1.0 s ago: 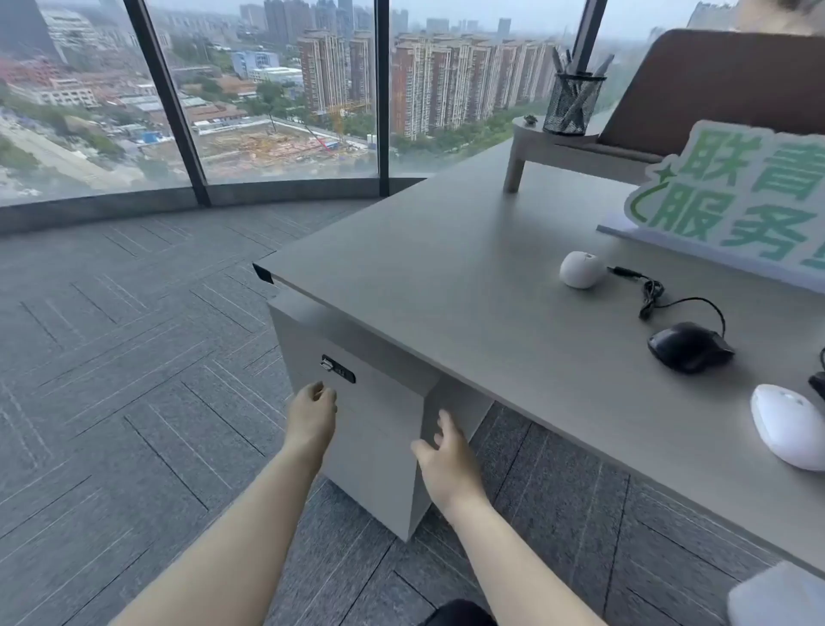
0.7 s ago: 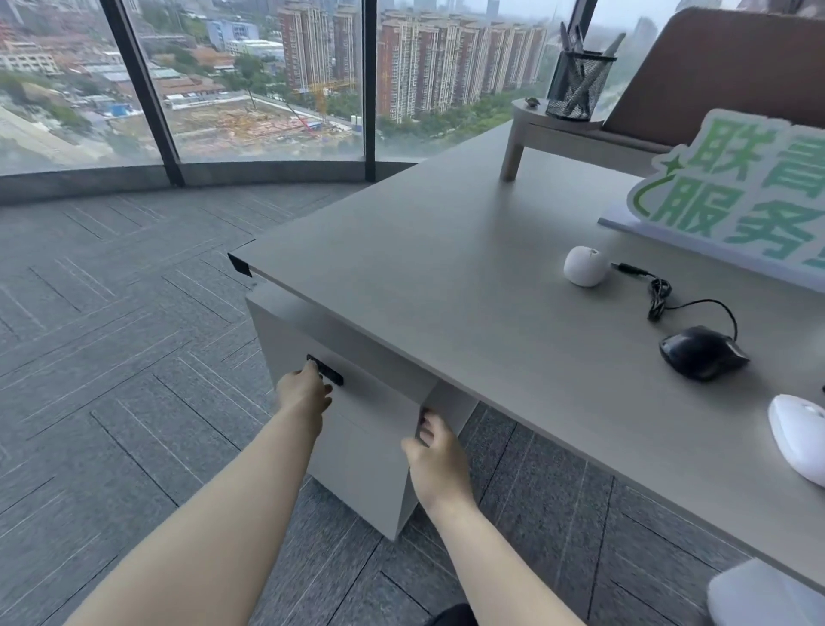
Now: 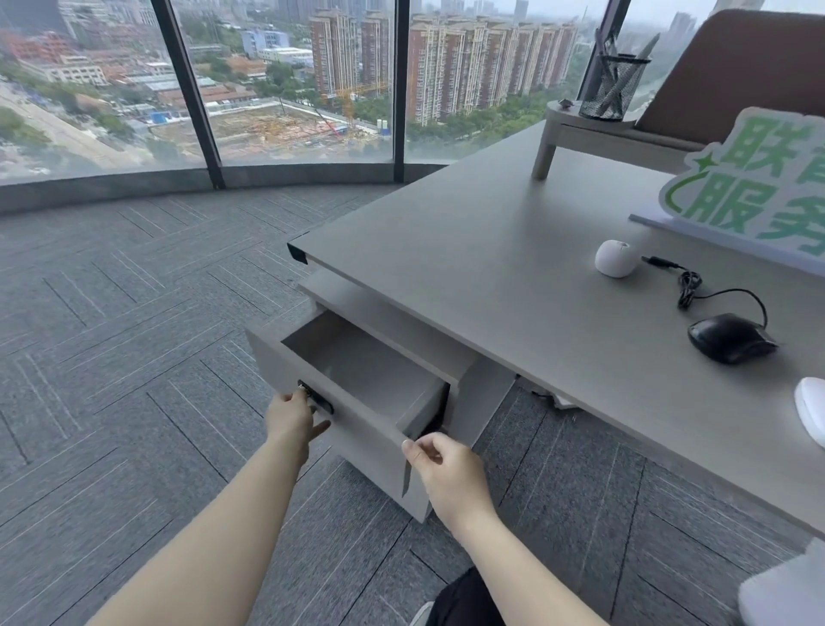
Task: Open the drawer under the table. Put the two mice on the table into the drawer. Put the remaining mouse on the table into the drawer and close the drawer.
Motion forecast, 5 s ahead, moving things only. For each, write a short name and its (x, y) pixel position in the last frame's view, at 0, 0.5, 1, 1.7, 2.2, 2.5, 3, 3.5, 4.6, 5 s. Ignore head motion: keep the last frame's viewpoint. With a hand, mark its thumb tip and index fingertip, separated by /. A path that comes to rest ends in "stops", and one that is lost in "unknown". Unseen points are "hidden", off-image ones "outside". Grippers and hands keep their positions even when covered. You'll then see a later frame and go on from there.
gray cabinet drawer: (351, 387) (297, 447) (292, 455) (298, 444) stops
black wired mouse: (730, 338) (730, 338) (730, 338) (748, 340) (723, 255) (578, 110) (299, 316) (316, 405) hidden hidden
white wireless mouse: (813, 409) (813, 409) (813, 409) outside outside (748, 266) (373, 368) hidden hidden hidden
left hand: (303, 391)/(307, 394) (185, 484)/(194, 482) (138, 476)/(134, 460) (765, 364)/(748, 314) (751, 276)/(718, 226) (611, 125)/(563, 64) (313, 324)/(291, 304) (328, 413)/(303, 394) (644, 294)/(624, 248) (638, 275)/(625, 261)
right hand: (405, 438)/(411, 459) (275, 597)/(305, 607) (328, 547)/(332, 577) (795, 405)/outside outside (697, 286)/(724, 216) (362, 379)/(374, 342) (363, 408)/(363, 386) outside outside

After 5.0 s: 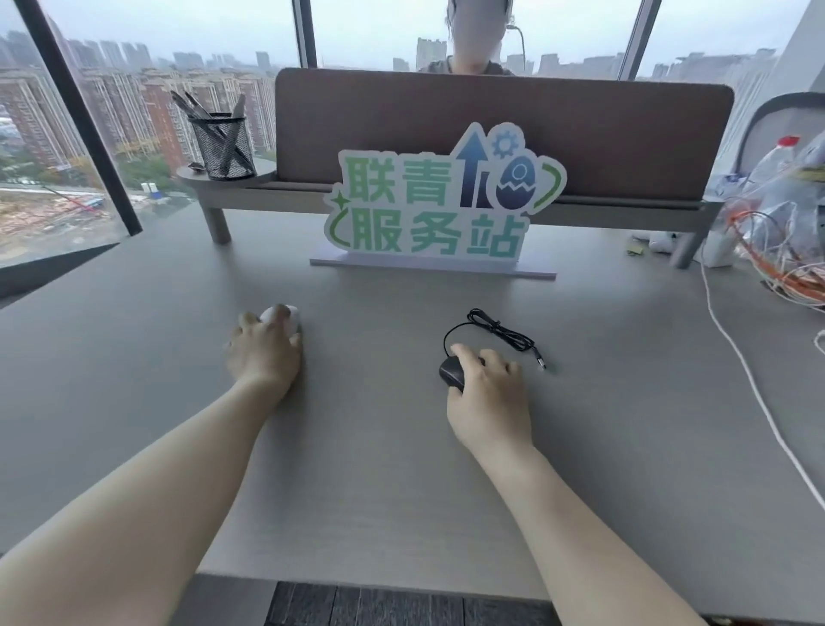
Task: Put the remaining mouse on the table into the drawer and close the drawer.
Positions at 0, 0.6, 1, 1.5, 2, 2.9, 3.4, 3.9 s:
rounded white wireless mouse: (278, 323) outside outside outside outside outside hidden hidden
black wired mouse: (462, 376) outside outside outside outside outside outside hidden
left hand: (295, 335)/(284, 322) outside outside outside outside outside outside outside
right hand: (462, 386)/(457, 346) outside outside outside outside outside outside/(86, 605) (64, 604)/(97, 570)

